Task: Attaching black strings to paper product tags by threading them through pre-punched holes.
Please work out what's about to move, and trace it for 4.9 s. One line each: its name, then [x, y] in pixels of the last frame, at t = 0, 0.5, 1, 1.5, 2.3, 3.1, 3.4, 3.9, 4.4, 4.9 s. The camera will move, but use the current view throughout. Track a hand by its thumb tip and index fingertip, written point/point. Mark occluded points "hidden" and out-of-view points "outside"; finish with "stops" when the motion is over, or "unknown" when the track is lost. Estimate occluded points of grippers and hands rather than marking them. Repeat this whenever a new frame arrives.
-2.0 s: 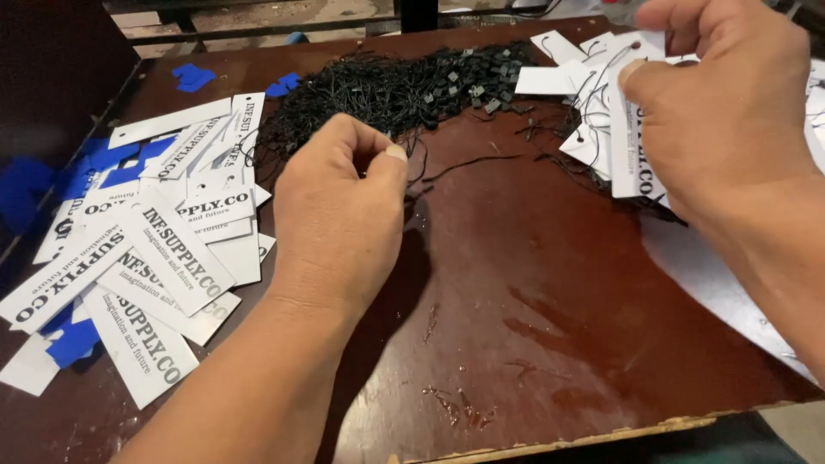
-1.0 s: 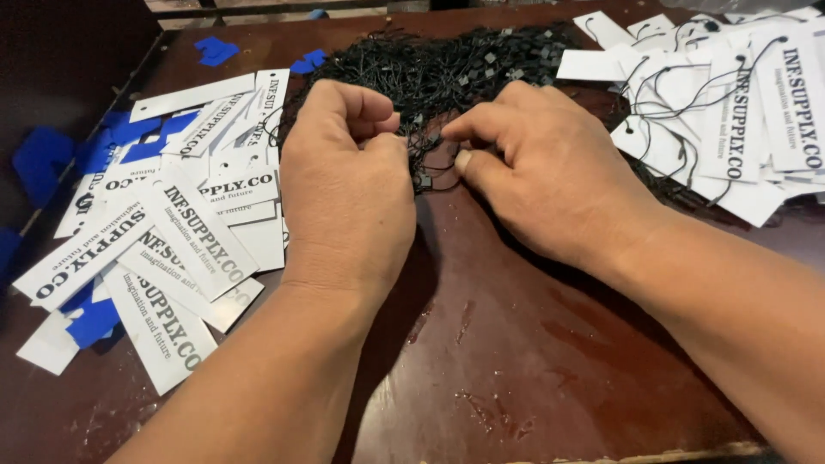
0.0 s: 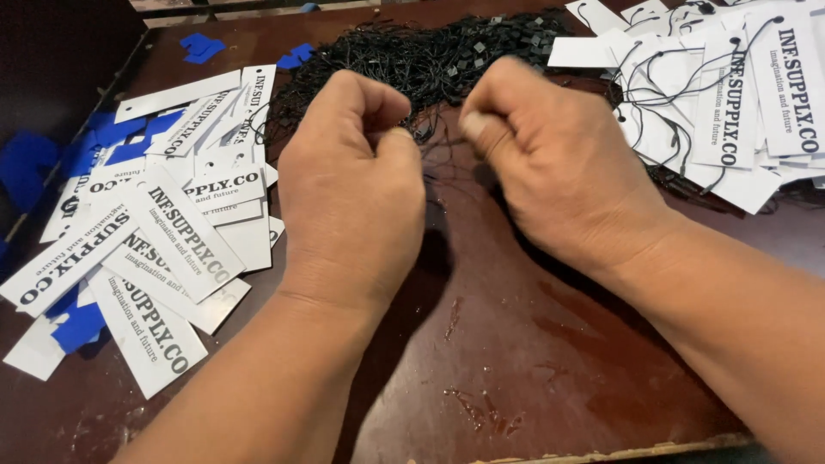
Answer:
black tag string: [438, 129] [473, 124] [485, 91] [505, 109] [542, 124] [547, 120] [533, 135] [535, 177] [441, 187] [455, 190]
left hand: [386, 140]/[402, 124] [450, 149]/[447, 149] [397, 104]/[401, 149] [464, 146]/[461, 74] [489, 134]/[499, 138] [429, 150]/[425, 161] [382, 157]/[396, 160] [406, 157]/[415, 191] [428, 178]/[422, 96] [447, 179]/[461, 138]
right hand: [470, 117]/[474, 135] [498, 82]/[504, 106] [584, 66]/[577, 67] [541, 89]/[523, 80] [599, 129]/[582, 118] [683, 102]/[662, 83] [696, 121]/[674, 106] [646, 161]/[611, 124] [454, 205]/[421, 188] [461, 204]/[461, 213]

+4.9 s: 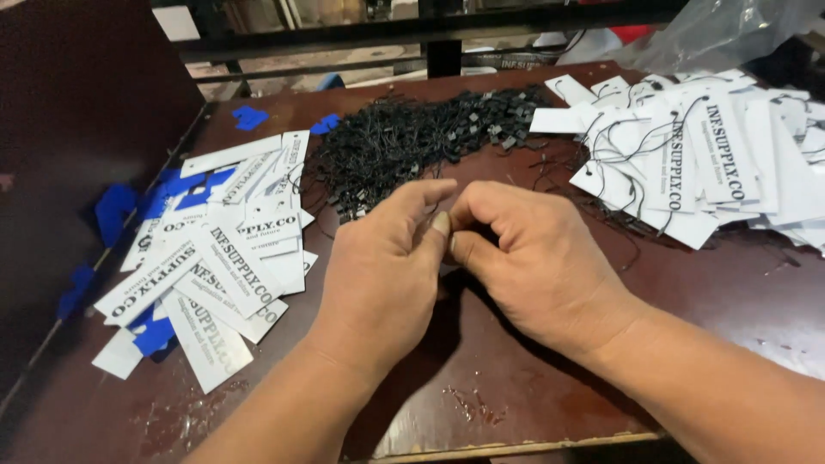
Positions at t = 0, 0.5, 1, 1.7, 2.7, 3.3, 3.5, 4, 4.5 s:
white printed paper tag: [236, 268] [236, 268] [236, 268] [215, 247] [221, 242] [210, 237] [203, 227] [454, 224] [468, 246]
black tag string: [450, 229] [455, 217] [459, 217] [461, 219] [462, 219] [455, 220] [455, 220] [497, 227] [490, 222]
left hand: [444, 221]/[455, 190] [275, 232]/[204, 261] [252, 243]/[164, 256] [242, 245]/[193, 270] [232, 247]/[189, 214] [232, 243]/[187, 221] [213, 221]/[193, 215] [445, 219]/[470, 185] [465, 241]/[498, 195]
right hand: [454, 240]/[454, 246] [474, 210]/[479, 231] [478, 209]/[483, 227] [478, 209]/[484, 228] [479, 209]/[485, 226] [474, 214]/[477, 231] [473, 214]/[478, 231] [495, 192]/[496, 209] [493, 193]/[493, 211]

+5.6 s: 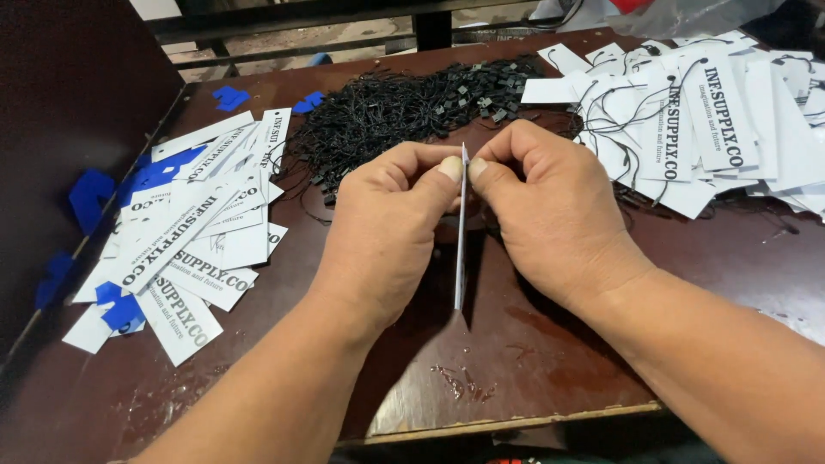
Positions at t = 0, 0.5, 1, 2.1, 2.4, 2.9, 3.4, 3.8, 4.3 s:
white printed paper tag: [462, 226] [451, 231] [464, 242] [485, 205] [483, 209] [510, 176] [566, 135] [669, 75] hidden
black tag string: [470, 174] [464, 178] [469, 172] [444, 154] [424, 154] [498, 134] [544, 97] hidden hidden
left hand: [460, 167]/[476, 162] [452, 167]/[469, 171] [447, 173]/[447, 189] [409, 163]/[408, 173] [386, 157]/[406, 162] [458, 185]/[444, 174] [445, 201]/[442, 223] [427, 184]/[429, 179] [391, 177]/[399, 162]
right hand: [475, 165]/[480, 187] [473, 171]/[476, 195] [473, 179]/[462, 209] [489, 178]/[469, 164] [487, 184]/[465, 148] [513, 161]/[497, 124] [561, 112]/[572, 78] [689, 29]/[685, 26] [527, 127]/[511, 111]

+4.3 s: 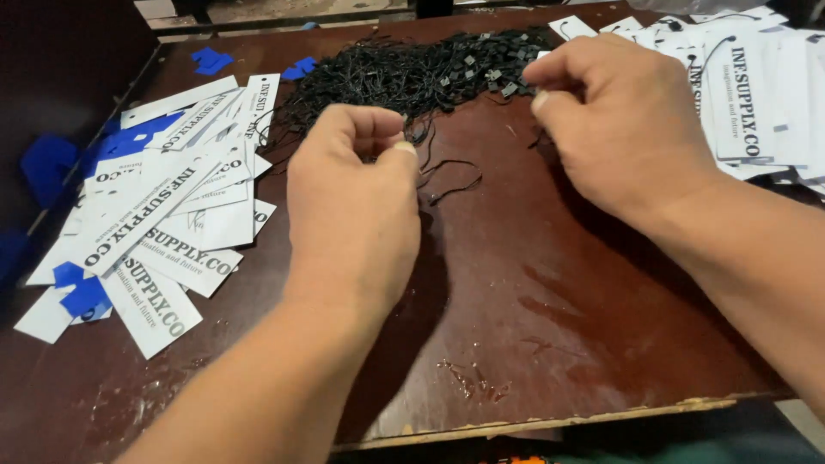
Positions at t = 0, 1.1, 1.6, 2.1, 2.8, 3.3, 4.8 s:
left hand: [398, 150]/[407, 133] [463, 174]/[443, 169] [446, 170]/[432, 172] [442, 170]/[431, 169] [446, 167]/[430, 177] [447, 169]/[429, 164] [448, 172]/[427, 178]
right hand: [548, 99]/[529, 80] [460, 125]/[447, 109] [458, 133]/[438, 123] [481, 132]/[465, 130] [459, 138]/[470, 138] [482, 112]/[481, 119] [499, 107]/[482, 112]

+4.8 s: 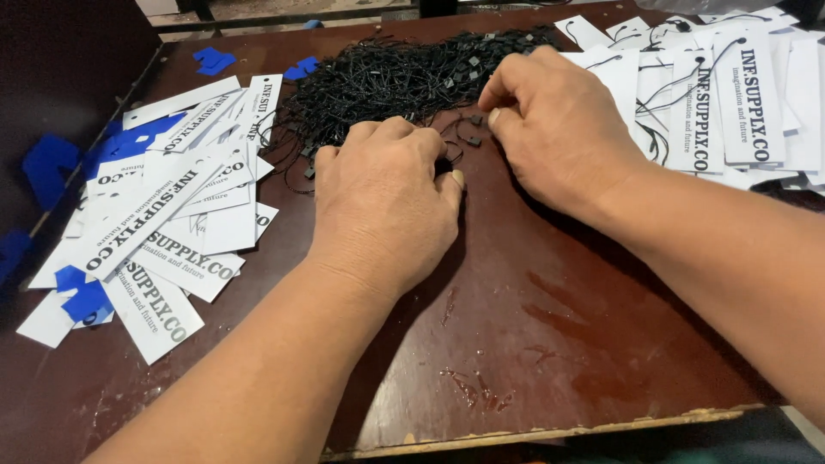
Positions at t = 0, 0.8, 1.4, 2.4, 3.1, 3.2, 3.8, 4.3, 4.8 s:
black tag string: [464, 125] [474, 132] [487, 152] [504, 115] [494, 105] [494, 101] [503, 95] [481, 156] [473, 149]
left hand: [451, 176]/[430, 181] [449, 160]/[447, 139] [431, 175]/[440, 177] [433, 150]/[425, 155] [420, 138]/[428, 146] [428, 131]/[430, 139] [397, 124]/[401, 130] [442, 139]/[453, 137] [471, 153]/[451, 144]
right hand: [503, 110]/[486, 115] [507, 111]/[510, 113] [533, 132]/[512, 134] [588, 90]/[576, 81] [573, 102]/[551, 101] [574, 98]/[555, 97] [606, 77]/[592, 63] [529, 120]/[501, 76] [482, 148]/[482, 168]

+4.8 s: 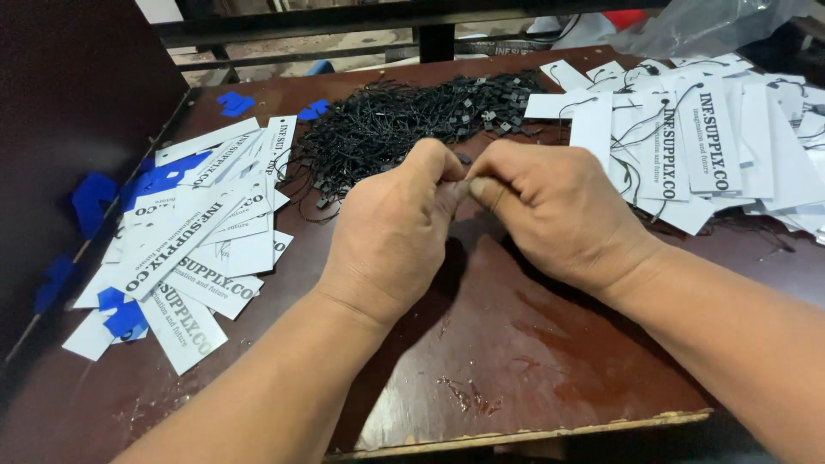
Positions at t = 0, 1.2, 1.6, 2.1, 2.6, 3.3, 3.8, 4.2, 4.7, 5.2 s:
white printed paper tag: [175, 246] [175, 246] [175, 246] [187, 225] [199, 203] [394, 198] [387, 139] [459, 168] [450, 196] [440, 229]
white paper tag: hidden hidden hidden hidden hidden [394, 194] [388, 151] stops
left hand: [464, 187]/[447, 180] [463, 181]/[462, 127] [448, 169]/[437, 121] [229, 197]/[197, 215] [210, 153]/[209, 164] [336, 192]/[351, 177] [350, 191]/[366, 148] [450, 195]/[443, 200] [450, 205]/[455, 179] [453, 157]/[436, 192]
right hand: [473, 183]/[474, 200] [455, 197]/[465, 191] [472, 171]/[482, 184] [474, 189]/[480, 198] [472, 188]/[480, 192] [475, 190]/[480, 195] [472, 198]/[474, 195] [470, 207]/[475, 199] [469, 204]/[472, 200] [483, 186]/[487, 196]

